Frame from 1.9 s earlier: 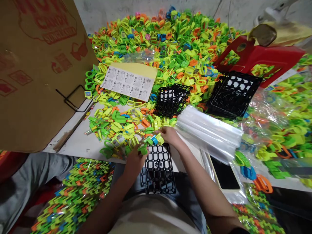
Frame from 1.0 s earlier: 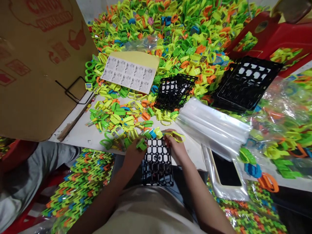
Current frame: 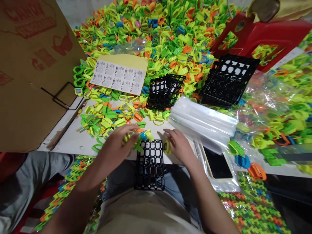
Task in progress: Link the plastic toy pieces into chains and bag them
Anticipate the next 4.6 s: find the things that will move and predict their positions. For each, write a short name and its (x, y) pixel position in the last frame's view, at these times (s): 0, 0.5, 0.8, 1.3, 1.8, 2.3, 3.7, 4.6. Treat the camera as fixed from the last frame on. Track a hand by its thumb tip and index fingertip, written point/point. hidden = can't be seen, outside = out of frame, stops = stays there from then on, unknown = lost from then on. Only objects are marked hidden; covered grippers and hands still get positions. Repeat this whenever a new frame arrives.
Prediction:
black plastic grid holder: (150, 165) (152, 165) (151, 165) (150, 166) (147, 168) (148, 167) (151, 169) (133, 175)
yellow toy watch: (167, 146) (169, 136) stops
left hand: (138, 133)/(139, 129) (151, 137)/(153, 129) (154, 137)/(154, 129) (154, 137)/(154, 130) (153, 139)/(155, 131) (154, 138)/(154, 132) (149, 147)/(149, 140) (145, 149)/(148, 149)
right hand: (168, 138)/(162, 131) (152, 141)/(151, 138) (152, 139)/(150, 140) (153, 139)/(151, 141) (151, 140)/(151, 143) (152, 140)/(149, 142) (152, 140)/(150, 141) (150, 150)/(147, 151)

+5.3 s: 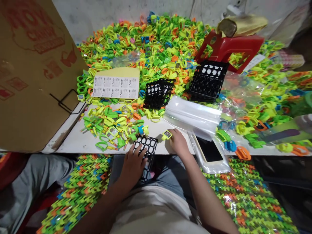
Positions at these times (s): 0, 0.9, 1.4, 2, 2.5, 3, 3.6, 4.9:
black plastic grid holder: (143, 157) (150, 150) (148, 151) (148, 150) (149, 152) (149, 155) stops
yellow toy watch: (167, 135) (158, 141) (149, 140) (144, 139) (144, 136) (143, 135) stops
left hand: (145, 158)/(147, 148) (142, 136)/(138, 121) (144, 137)/(141, 122) (144, 135)/(142, 121) (146, 131)/(143, 120) (146, 134)/(142, 121) (146, 135)/(142, 121) (145, 133)/(143, 121)
right hand: (170, 137)/(165, 133) (148, 139)/(146, 138) (146, 141)/(142, 140) (144, 141)/(140, 142) (145, 138)/(142, 140) (146, 137)/(144, 134) (145, 136)/(144, 139) (146, 140)/(145, 135)

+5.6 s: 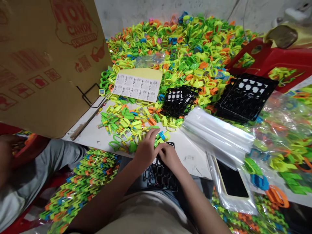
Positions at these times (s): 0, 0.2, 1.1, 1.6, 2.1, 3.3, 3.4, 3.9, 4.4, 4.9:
black plastic grid holder: (161, 169) (164, 166) (164, 163) (165, 164) (164, 164) (165, 162) (165, 162) (164, 163) (165, 166) (165, 166)
green toy watch: hidden hidden (184, 159) (172, 142) (166, 138) (168, 139) (168, 139) (167, 140) (167, 143) (161, 143)
green toy watch: hidden hidden hidden hidden hidden (188, 147) (190, 139) (171, 135) (172, 135) (167, 142)
left hand: (164, 142)/(161, 129) (134, 143)/(133, 132) (163, 157)/(167, 139) (165, 148)/(166, 143) (170, 139)/(168, 129) (163, 150)/(165, 140) (170, 141)/(169, 128) (169, 142)/(170, 126) (172, 146)/(171, 130) (106, 135)/(104, 137)
right hand: (159, 148)/(156, 149) (161, 150)/(161, 148) (167, 156)/(167, 152) (165, 147)/(164, 147) (163, 147)/(162, 148) (173, 146)/(172, 146) (176, 138)/(176, 138) (168, 140)/(166, 141) (169, 141)/(166, 141) (179, 158)/(175, 160)

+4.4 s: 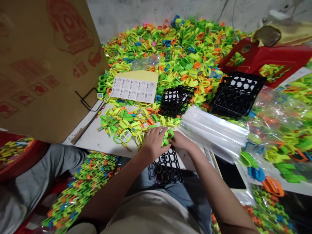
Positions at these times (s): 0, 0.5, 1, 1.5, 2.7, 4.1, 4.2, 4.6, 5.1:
black plastic grid holder: (165, 164) (165, 164) (163, 163) (166, 160) (171, 153) stops
green toy watch: (170, 134) (165, 140) stops
blue toy watch: hidden hidden hidden (134, 94) (185, 172) (177, 188) (175, 188) (176, 182) (179, 169)
left hand: (170, 144)/(168, 128) (106, 137)/(105, 140) (132, 111)/(133, 111) (136, 93)/(133, 97) (206, 177)/(205, 166) (182, 183)/(196, 177) (179, 183)/(195, 181) (177, 179)/(190, 179) (182, 169)/(183, 160)
right hand: (167, 140)/(165, 140) (178, 155)/(174, 157) (171, 162)/(166, 161) (181, 153)/(179, 153) (205, 165)/(221, 176) (199, 175)/(210, 183) (195, 175)/(209, 180) (189, 172)/(204, 174) (194, 162)/(205, 166)

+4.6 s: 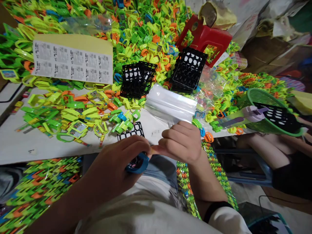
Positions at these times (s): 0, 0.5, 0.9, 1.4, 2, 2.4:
blue toy watch: (138, 163) (147, 148) (149, 131) (149, 131) (149, 131) hidden
left hand: (140, 159)/(151, 155) (149, 148)/(150, 140) (144, 144)/(153, 134) (152, 142)/(154, 138) (151, 144)/(155, 138) (146, 139)/(150, 144)
right hand: (150, 148)/(164, 145) (155, 138)/(166, 138) (157, 135)/(169, 136) (156, 135)/(166, 137) (156, 134)/(166, 137) (153, 135)/(164, 140)

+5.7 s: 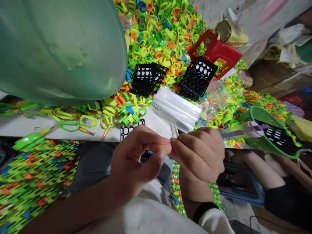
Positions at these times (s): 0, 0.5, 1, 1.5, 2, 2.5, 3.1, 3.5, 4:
left hand: (170, 150)/(168, 145) (167, 148)/(163, 147) (162, 149)/(158, 150) (141, 154)/(141, 146) (130, 148)/(134, 138) (125, 140)/(128, 140) (125, 138)/(125, 135) (119, 137)/(119, 136) (10, 193)/(4, 180)

